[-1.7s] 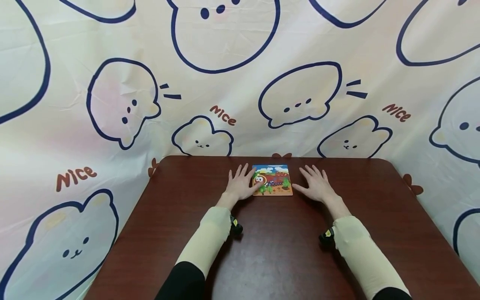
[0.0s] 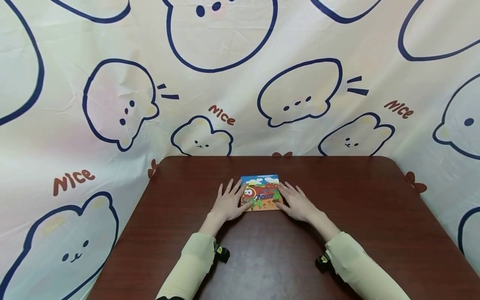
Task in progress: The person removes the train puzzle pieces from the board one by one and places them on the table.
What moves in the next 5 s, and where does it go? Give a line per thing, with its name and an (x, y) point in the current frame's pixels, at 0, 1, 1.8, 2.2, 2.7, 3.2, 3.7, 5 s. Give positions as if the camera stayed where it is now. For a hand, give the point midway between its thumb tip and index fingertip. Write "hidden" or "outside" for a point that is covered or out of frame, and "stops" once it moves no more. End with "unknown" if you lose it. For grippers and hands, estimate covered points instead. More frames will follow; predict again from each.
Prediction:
puzzle piece with white cloud and red patch: (271, 182) (271, 182) (271, 182) (271, 182) (271, 182) (262, 179) stops
right hand: (271, 195) (263, 197) (263, 193) (259, 187) (259, 185) stops

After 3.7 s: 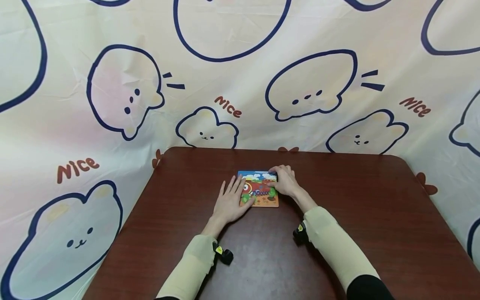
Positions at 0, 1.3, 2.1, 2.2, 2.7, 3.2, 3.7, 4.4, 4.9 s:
puzzle piece with white cloud and red patch: (269, 178) (269, 178) (268, 177) (267, 177) (267, 177) (279, 176) (301, 176) (315, 179) (317, 181)
right hand: (263, 178) (263, 177) (264, 176) (264, 176) (264, 176) (278, 174) (300, 174) (314, 177) (315, 180)

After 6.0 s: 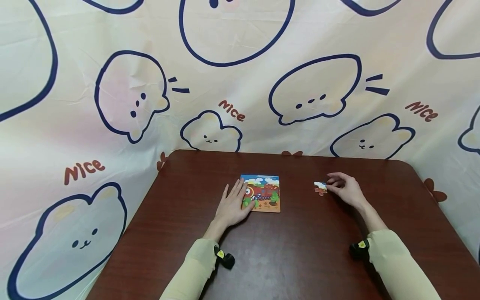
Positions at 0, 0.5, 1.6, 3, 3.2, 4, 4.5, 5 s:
puzzle piece with blue sky and clouds: (260, 182) (260, 182) (260, 182) (257, 181) (257, 180) (273, 179) (289, 181) (296, 182)
right hand: (322, 181) (300, 175) (265, 177) (257, 180) (256, 180) (272, 179) (288, 180) (296, 181)

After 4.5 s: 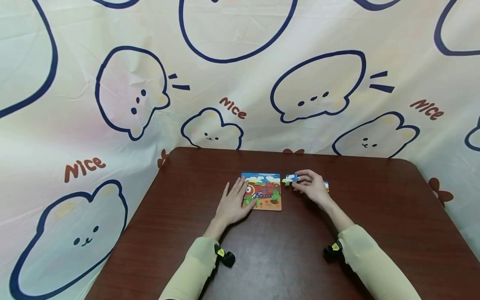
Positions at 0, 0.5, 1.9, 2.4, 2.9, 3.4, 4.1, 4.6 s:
puzzle piece with blue sky and clouds: (290, 179) (297, 181) (302, 184) stops
right hand: (289, 179) (297, 180) (303, 183) (294, 176) (266, 176) (254, 178) (251, 180) (248, 180)

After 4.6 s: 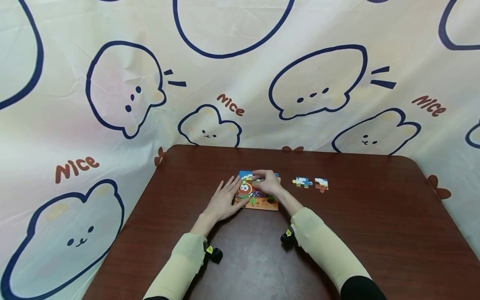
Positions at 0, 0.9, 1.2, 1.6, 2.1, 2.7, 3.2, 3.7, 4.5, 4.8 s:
puzzle piece with sky and green hill: (249, 178) (249, 177) (249, 177) (263, 176) (280, 179) (286, 181) stops
right hand: (247, 178) (244, 176) (247, 176) (262, 175) (280, 179) (286, 181) (285, 179) (265, 190) (257, 190) (257, 191)

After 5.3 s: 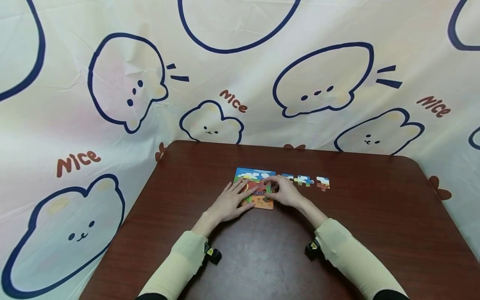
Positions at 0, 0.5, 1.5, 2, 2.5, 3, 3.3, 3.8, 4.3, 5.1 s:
red and green puzzle piece: (264, 187) (265, 187) (270, 186) (293, 190) (314, 194) (320, 196) (323, 195) stops
right hand: (258, 189) (260, 185) (268, 184) (291, 189) (312, 192) (319, 195) (322, 197) (323, 197) (323, 191) (274, 185)

